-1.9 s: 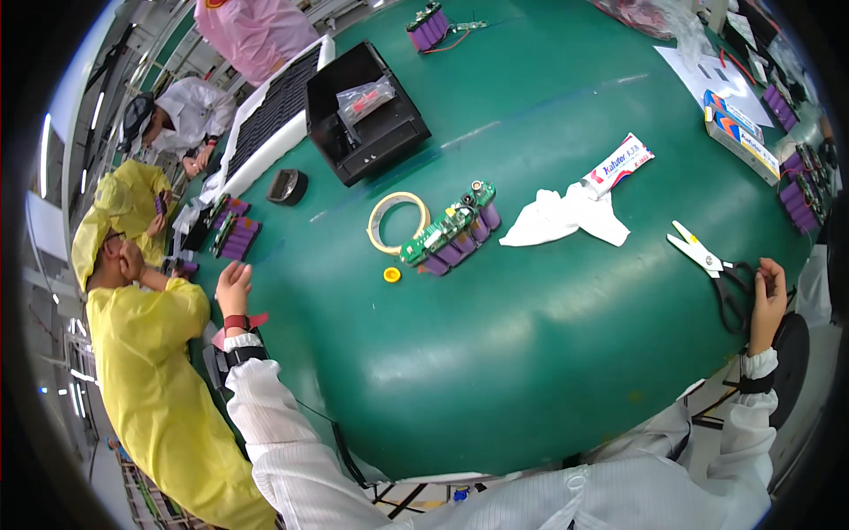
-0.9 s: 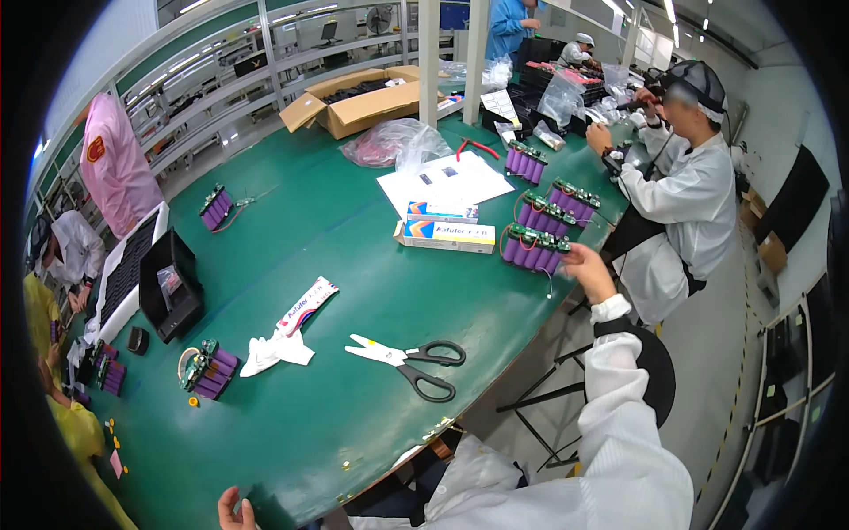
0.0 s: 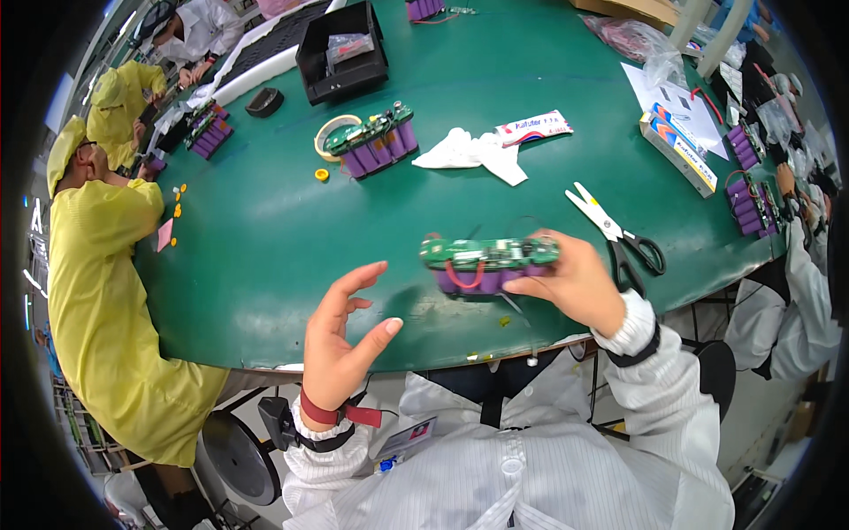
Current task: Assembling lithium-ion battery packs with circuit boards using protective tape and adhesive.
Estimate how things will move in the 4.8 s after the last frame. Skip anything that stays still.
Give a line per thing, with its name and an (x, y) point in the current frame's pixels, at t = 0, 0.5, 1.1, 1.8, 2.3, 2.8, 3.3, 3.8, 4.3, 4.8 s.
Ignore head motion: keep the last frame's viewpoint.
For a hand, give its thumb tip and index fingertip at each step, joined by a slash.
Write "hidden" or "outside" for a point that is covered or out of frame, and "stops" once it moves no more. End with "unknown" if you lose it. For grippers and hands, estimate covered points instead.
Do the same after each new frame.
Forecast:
purple battery pack with green circuit board and loose wires: (487, 262) (477, 301) (473, 304) (470, 300) stops
left hand: (400, 324)/(377, 267) (449, 323)/(439, 287) (445, 326)/(434, 296) (439, 325)/(426, 295) (480, 383)/(529, 350) (489, 348)/(498, 330) (497, 337)/(491, 323) (497, 344)/(496, 328) (480, 356)/(469, 342) (467, 347)/(452, 347)
right hand: (508, 286)/(519, 259) (497, 317)/(493, 286) (584, 308)/(579, 283) (528, 368)/(513, 361) (504, 392)/(488, 387) (513, 343)/(508, 335) (505, 319)/(509, 313) (506, 349)/(494, 332) (492, 348)/(484, 330) (482, 349)/(477, 331)

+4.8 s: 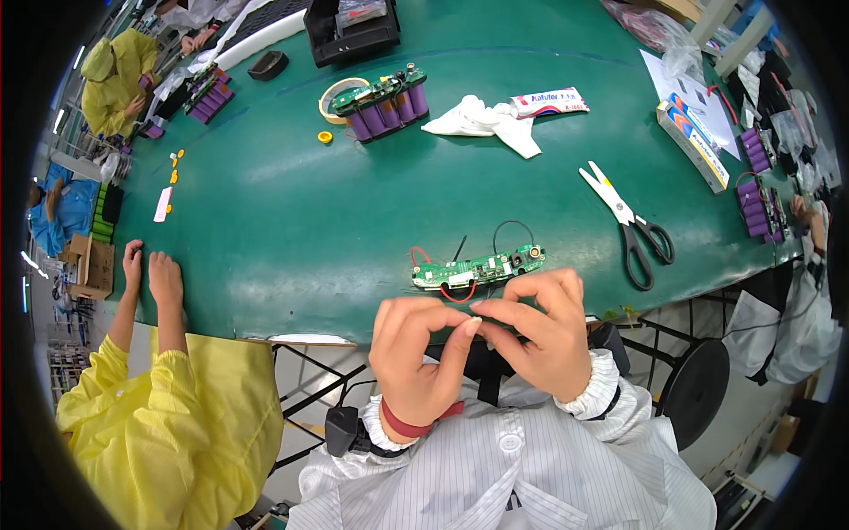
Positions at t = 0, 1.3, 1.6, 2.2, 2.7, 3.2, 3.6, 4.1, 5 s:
left hand: (473, 322)/(458, 322) (493, 304)/(494, 295) (472, 280)/(475, 239) (496, 286)/(484, 277) (491, 261)/(472, 266) (486, 258)/(472, 269) (474, 252)/(463, 263) (502, 271)/(489, 254) (496, 296)/(482, 263)
right hand: (487, 326)/(484, 306) (499, 290)/(499, 277) (508, 284)/(510, 276) (502, 285)/(502, 275) (496, 282)/(509, 270) (497, 274)/(505, 268) (492, 271)/(499, 262) (515, 268)/(523, 263) (517, 287)/(530, 263)

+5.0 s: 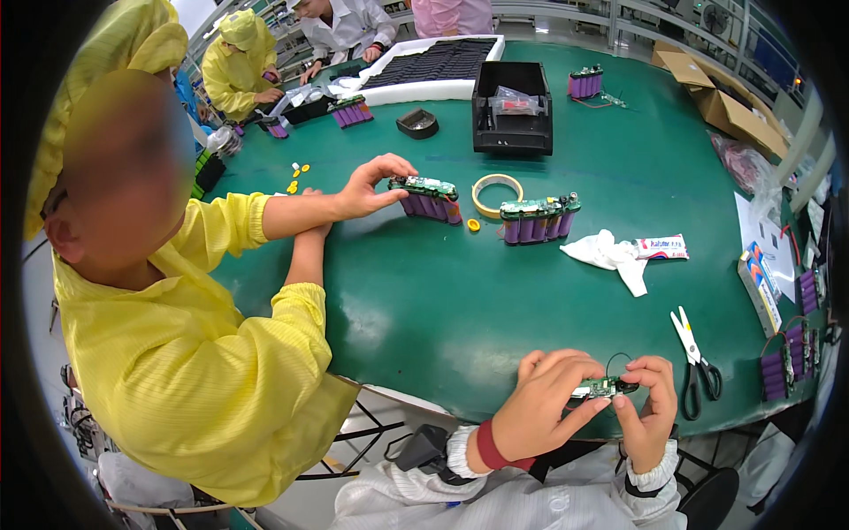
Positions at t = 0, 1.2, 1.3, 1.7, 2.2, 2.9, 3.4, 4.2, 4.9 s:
purple battery pack with green circuit board: (427, 199) (427, 199) (427, 199) (423, 198) (415, 240) (591, 310) stops
white Kafuter adhesive tube: (661, 248) (661, 248) (661, 248) (661, 248) (661, 248) (666, 260) (656, 264) (648, 259) (668, 253)
crumpled white tissue: (608, 256) (608, 256) (608, 256) (608, 256) (608, 256) (608, 256) (616, 268) (611, 274) (607, 268)
left hand: (600, 402)/(597, 376) (574, 386)/(570, 370) (502, 290)/(482, 266) (414, 203)/(402, 173) (394, 249)/(376, 244) (565, 269)/(572, 271) (591, 264)/(586, 257) (590, 261)/(591, 250) (590, 265)/(597, 226)
right hand: (613, 398)/(626, 382) (612, 400)/(622, 379) (655, 384)/(659, 361) (726, 337)/(726, 325) (687, 288)/(691, 270) (665, 277)/(669, 253) (658, 283)/(661, 261) (654, 277)/(657, 253) (667, 280)/(670, 253)

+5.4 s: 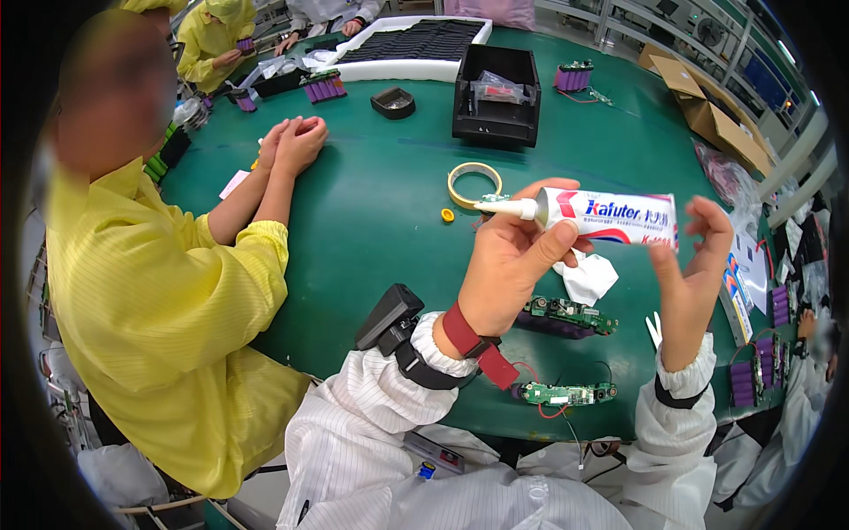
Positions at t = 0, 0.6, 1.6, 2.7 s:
white Kafuter adhesive tube: (605, 216) (702, 285) (677, 311) (666, 344)
left hand: (569, 223)/(569, 183) (551, 340)/(559, 265) (539, 339)/(548, 311) (545, 338)/(530, 326)
right hand: (648, 237)/(697, 194) (732, 263)/(688, 258) (681, 304)/(659, 295) (660, 339)/(659, 320)

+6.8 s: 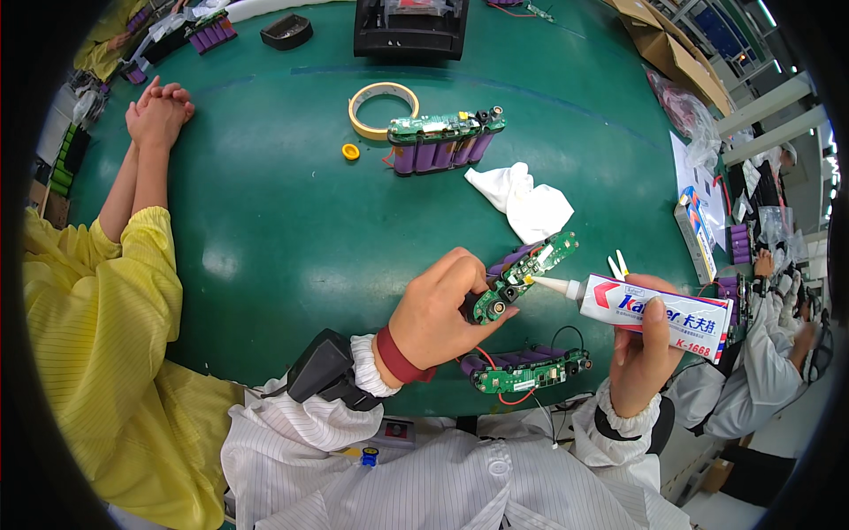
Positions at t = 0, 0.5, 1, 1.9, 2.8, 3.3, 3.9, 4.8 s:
purple battery pack with green circuit board: hidden (524, 276) (523, 275) (523, 275) (512, 265) (492, 260) (295, 196) (246, 118)
white Kafuter adhesive tube: (653, 314) (648, 314) (650, 311) (663, 311) (617, 222) (587, 209) stops
right hand: (656, 296)/(632, 281) (646, 298)/(629, 282) (646, 296)/(629, 278) (672, 297)/(649, 274) (618, 205)/(606, 227) (583, 192)/(570, 213) (598, 191)/(576, 213) (595, 311)/(589, 292)

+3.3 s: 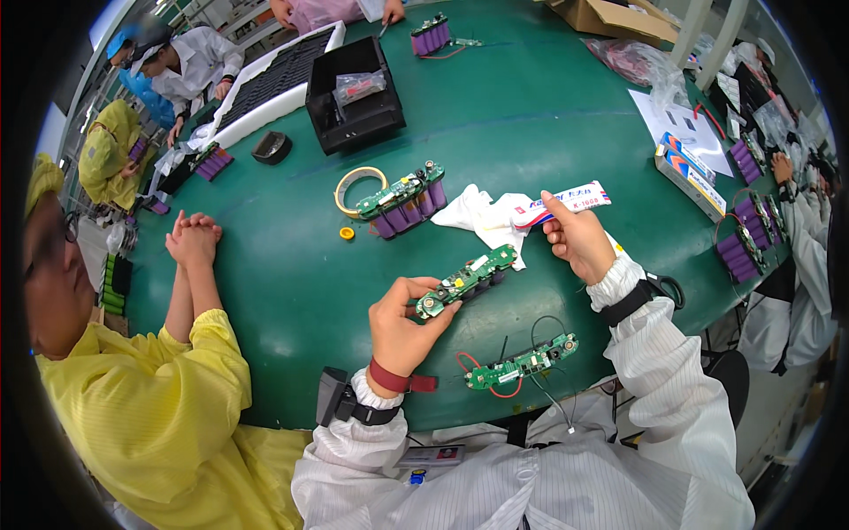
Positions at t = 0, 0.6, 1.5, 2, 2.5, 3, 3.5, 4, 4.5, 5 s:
purple battery pack with green circuit board: (466, 281) (318, 275) (266, 225) (282, 240) stops
left hand: (454, 304)/(430, 295) (312, 292)/(294, 286) (249, 242)/(231, 227) (417, 402)/(413, 385) (537, 437)/(531, 428) (538, 414)/(527, 414) (536, 376)/(527, 384) (536, 365)/(524, 372) (530, 354)/(522, 358) (524, 372)/(523, 352)
right hand: (547, 192)/(546, 214) (562, 184)/(558, 212) (585, 294)/(576, 279) (611, 379)/(600, 375) (554, 417)/(551, 412) (546, 406)/(549, 397) (541, 375)/(549, 369) (541, 364)/(549, 360) (539, 357)/(546, 353) (557, 356)/(558, 350)

